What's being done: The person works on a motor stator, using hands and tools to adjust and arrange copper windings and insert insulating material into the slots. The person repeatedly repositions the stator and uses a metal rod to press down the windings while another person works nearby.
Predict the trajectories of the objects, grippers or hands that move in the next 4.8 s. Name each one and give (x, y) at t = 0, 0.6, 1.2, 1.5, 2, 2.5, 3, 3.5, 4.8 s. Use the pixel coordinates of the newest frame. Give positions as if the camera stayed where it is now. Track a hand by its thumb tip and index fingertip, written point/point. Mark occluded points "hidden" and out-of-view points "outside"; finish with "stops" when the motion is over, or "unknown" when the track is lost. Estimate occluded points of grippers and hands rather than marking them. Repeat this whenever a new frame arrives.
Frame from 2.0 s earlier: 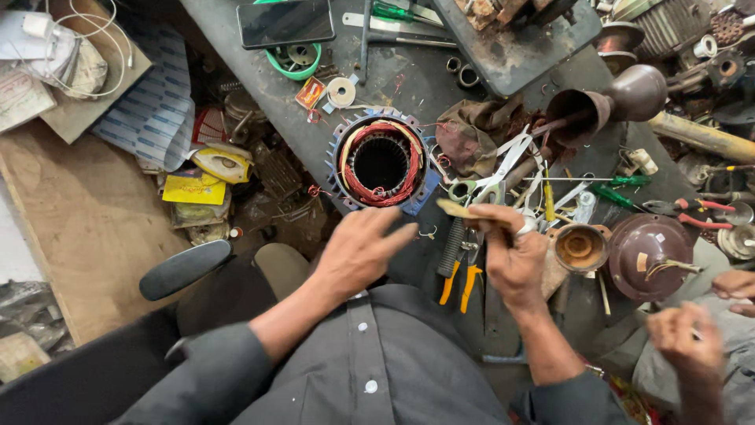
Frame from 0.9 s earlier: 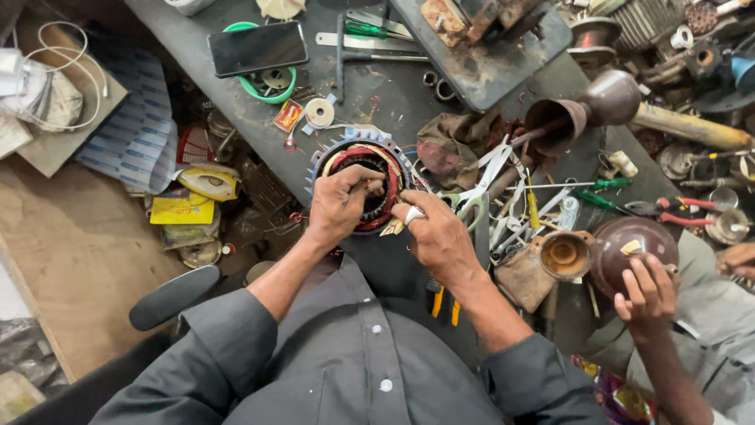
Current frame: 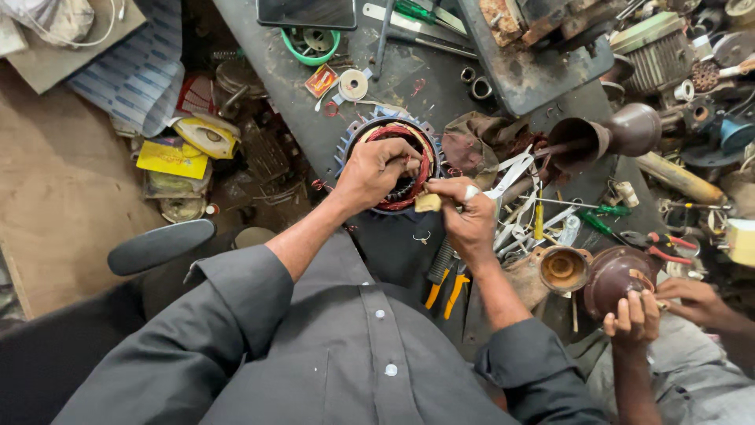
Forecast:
blue motor stator with copper windings: (390, 163) (383, 162) (383, 160) (379, 162) (384, 160) (389, 163) (404, 169) (400, 171) (409, 192)
cream insulation paper strip: (427, 202) (425, 211) (424, 209) (422, 206) (408, 219) (412, 217) (427, 224) (431, 216) (430, 213)
left hand: (408, 160)/(417, 159) (414, 161)/(419, 160) (416, 163)/(420, 159) (419, 163)/(421, 160) (417, 163)/(421, 160) (412, 171)/(419, 160) (409, 180)/(437, 173) (408, 176)/(439, 171) (410, 242)/(421, 225)
right hand: (443, 193)/(432, 187) (447, 205)/(432, 196) (444, 203)/(428, 195) (444, 198)/(428, 189) (432, 200)/(417, 194) (438, 204)/(424, 188) (449, 219)/(435, 197) (457, 211)/(438, 188) (458, 204)/(446, 196)

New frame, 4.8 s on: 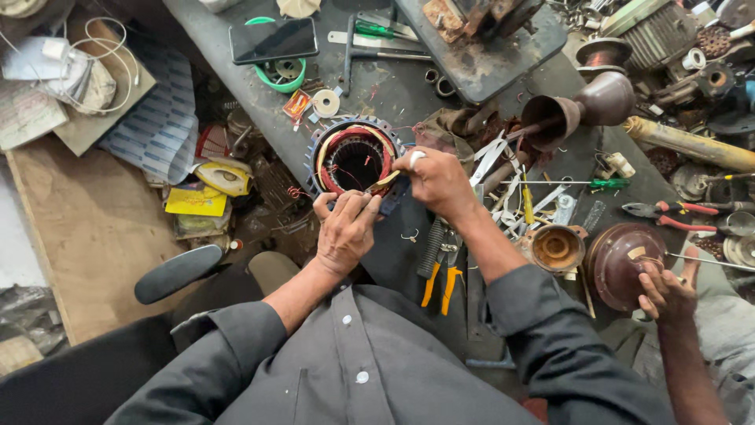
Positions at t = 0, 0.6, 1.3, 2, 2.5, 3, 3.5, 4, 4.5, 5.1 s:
blue motor stator with copper windings: (355, 163) (357, 165) (356, 152) (364, 150) (355, 149) (352, 144) (363, 159) (367, 159) (353, 153) (371, 166)
cream insulation paper strip: (383, 183) (383, 198) (378, 193) (380, 199) (366, 199) (363, 198) (361, 202) (354, 192) (365, 196) (378, 209)
left hand: (373, 216)/(378, 196) (377, 216)/(379, 202) (373, 216)/(356, 183) (368, 212)/(373, 187) (335, 191)/(344, 172) (330, 182)/(354, 128) (335, 192)/(394, 127) (339, 185)/(402, 129) (329, 188)/(291, 134) (372, 224)/(317, 150)
right hand: (410, 171)/(394, 164) (400, 181)/(388, 175) (394, 180)/(392, 174) (393, 189)/(381, 181) (389, 194)/(376, 184) (384, 195)/(381, 185) (379, 203)/(371, 188) (374, 200)/(369, 189) (393, 201)/(416, 160) (387, 220)/(419, 169)

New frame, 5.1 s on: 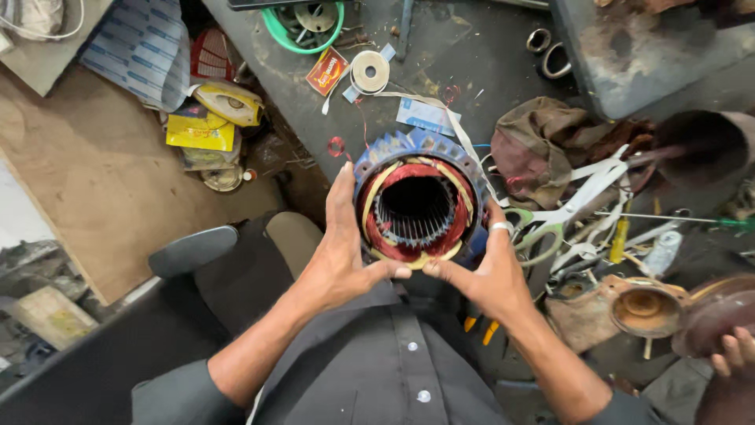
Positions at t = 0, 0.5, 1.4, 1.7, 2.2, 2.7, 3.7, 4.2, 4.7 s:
blue motor stator with copper windings: (416, 203) (424, 200) (404, 202) (389, 204) (398, 209) (406, 214) (407, 203) (423, 192) (414, 205)
cream insulation paper strip: (419, 260) (424, 265) (414, 265) (398, 262) (397, 270) (401, 273) (407, 262) (424, 260) (417, 265)
left hand: (408, 273)/(342, 168) (412, 283)/(348, 167) (409, 279)/(336, 170) (394, 273)/(340, 166) (402, 274)/(344, 178) (392, 268)/(350, 181) (384, 257)/(362, 172) (382, 260)/(375, 183) (382, 270)/(376, 179)
right hand: (429, 268)/(478, 192) (428, 275)/(485, 197) (432, 268)/(475, 199) (454, 274)/(461, 260) (427, 263)/(422, 250) (412, 275)/(416, 266) (409, 271)/(474, 174) (409, 279)/(482, 189) (412, 281)/(489, 185)

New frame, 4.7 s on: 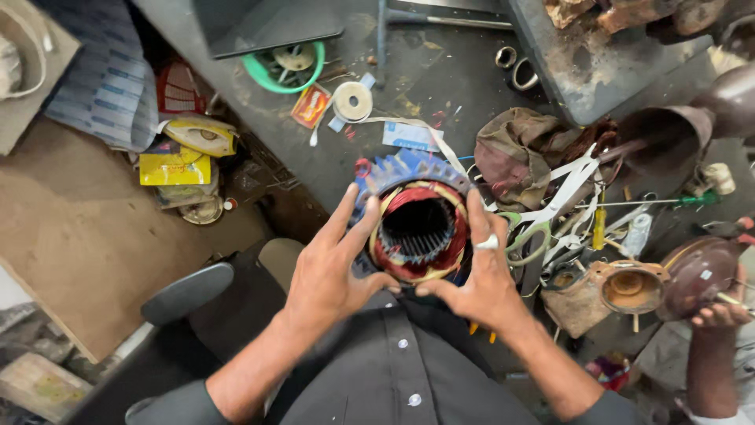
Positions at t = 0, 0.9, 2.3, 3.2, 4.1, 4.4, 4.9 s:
blue motor stator with copper windings: (415, 221) (412, 206) (434, 266) (437, 244) (437, 244) (437, 244) (422, 231)
cream insulation paper strip: (425, 277) (424, 255) (453, 312) (445, 261) (445, 270) (447, 273) (439, 263)
green-handled scissors: (546, 214) (546, 214) (551, 208) (513, 318) (492, 312) (586, 247) (543, 232)
left hand: (390, 287)/(376, 200) (318, 274)/(301, 250) (442, 343)/(446, 335) (425, 280)/(417, 263) (422, 296)/(416, 282) (378, 325)/(373, 315) (382, 256)/(401, 227)
right hand: (418, 292)/(480, 193) (443, 263)/(438, 249) (526, 232)/(547, 233) (529, 362)/(527, 347) (501, 354)/(516, 340) (573, 302)/(598, 283) (462, 276)/(457, 270)

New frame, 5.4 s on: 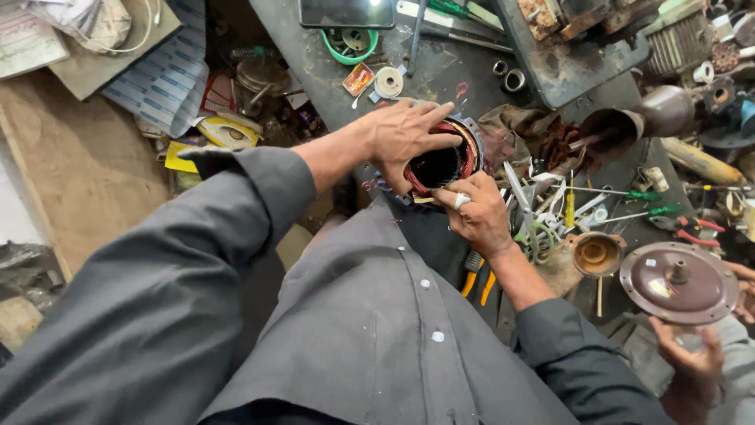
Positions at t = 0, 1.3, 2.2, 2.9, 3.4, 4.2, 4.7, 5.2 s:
blue motor stator with copper windings: (434, 159) (431, 160) (424, 176) (432, 176) (428, 183) (432, 176) (427, 183) (425, 176)
cream insulation paper strip: (425, 199) (427, 204) (439, 216) (437, 222) (435, 226) (429, 217) (422, 222) (418, 219)
green-handled scissors: (527, 216) (527, 216) (527, 216) (527, 216) (527, 216) (527, 216) (527, 216) (513, 240)
left hand: (402, 192)/(459, 140) (402, 214)/(416, 204) (427, 217)/(371, 135) (426, 221)/(384, 143) (425, 220)/(387, 139) (427, 216)/(430, 216) (415, 228)/(422, 225) (404, 203)/(410, 189)
right hand: (445, 204)/(434, 195) (450, 219)/(438, 196) (447, 220)/(492, 158) (434, 222)/(487, 152) (434, 225)/(483, 158) (441, 230)/(442, 211) (451, 241)/(449, 228) (513, 260)/(517, 246)

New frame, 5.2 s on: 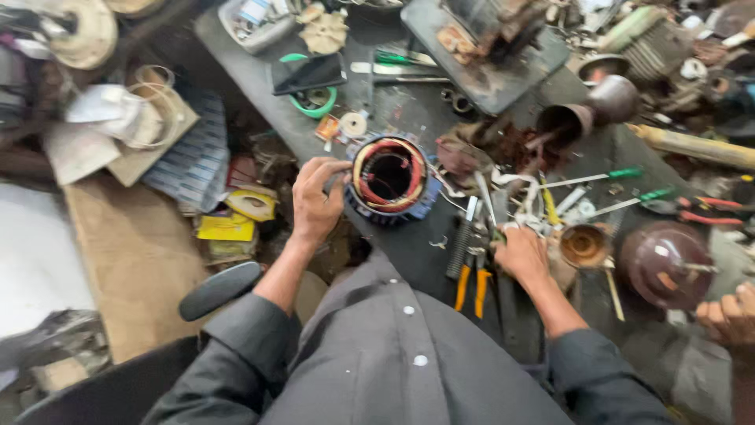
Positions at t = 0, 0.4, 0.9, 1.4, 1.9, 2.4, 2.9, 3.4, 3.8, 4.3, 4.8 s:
blue motor stator with copper windings: (390, 176) (390, 176) (390, 176) (390, 176) (384, 172) (380, 168) (370, 157) stops
long flat metal rod: (506, 295) (501, 259) (543, 221) (540, 185) (520, 302) (475, 264) (481, 254) (484, 267) (446, 230) (398, 219) (443, 238)
left hand: (345, 180)/(347, 166) (364, 247)/(352, 213) (347, 188)/(351, 171) (407, 175)/(407, 171) (355, 218)/(378, 202) (354, 195)/(370, 190) (341, 206)/(350, 200) (375, 175)/(377, 172) (375, 172)/(376, 171) (372, 168)/(373, 166) (373, 177)/(377, 172)
right hand: (496, 242)/(499, 230) (495, 231)/(516, 220) (528, 213)/(537, 209) (481, 234)/(492, 226) (502, 274)/(484, 283) (467, 225)/(442, 251) (458, 207)/(437, 238) (455, 217)/(433, 245) (421, 186)/(408, 210) (366, 165)/(363, 186) (430, 158)/(420, 176)

